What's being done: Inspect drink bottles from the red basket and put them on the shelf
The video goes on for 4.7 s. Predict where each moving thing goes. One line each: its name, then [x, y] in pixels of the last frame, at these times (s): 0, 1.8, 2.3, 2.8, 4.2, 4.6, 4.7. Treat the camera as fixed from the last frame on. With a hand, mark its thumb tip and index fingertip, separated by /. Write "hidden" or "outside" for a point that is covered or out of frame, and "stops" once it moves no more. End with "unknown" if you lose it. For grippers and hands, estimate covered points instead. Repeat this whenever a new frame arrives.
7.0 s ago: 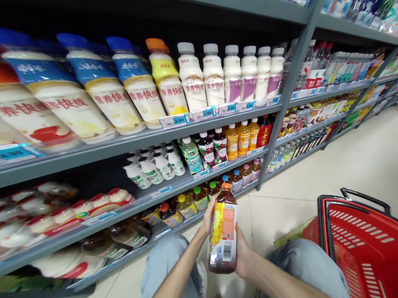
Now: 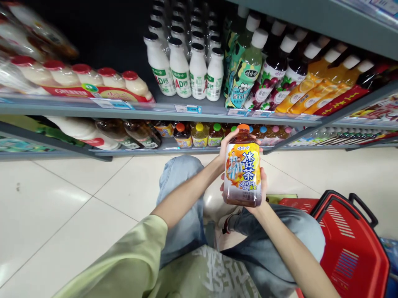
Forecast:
iced tea bottle with orange cap: [243, 168] [241, 183] [238, 177] [238, 177] [222, 217] [183, 214] [171, 192]
left hand: [240, 129]/[254, 138] [251, 142]/[254, 149] [249, 136]/[250, 143] [247, 137]/[248, 143] [229, 169]/[218, 166] [194, 159]/[176, 162] [168, 158]/[149, 162]
right hand: [260, 166]/[231, 166] [256, 173]/[236, 175] [250, 167]/[232, 169] [249, 166]/[231, 169] [238, 190]/[210, 192] unknown

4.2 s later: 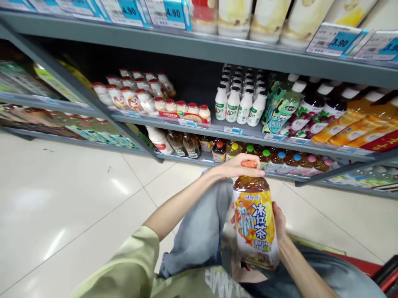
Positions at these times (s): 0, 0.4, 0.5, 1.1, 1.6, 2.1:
iced tea bottle with orange cap: [255, 219] [231, 197] [219, 184] [200, 154] [204, 149] [205, 149]
left hand: [267, 174]/[255, 173] [246, 158]/[231, 159] [233, 153]/[218, 155] [198, 153]/[195, 149] [202, 148]/[199, 145] [205, 145]/[203, 141]

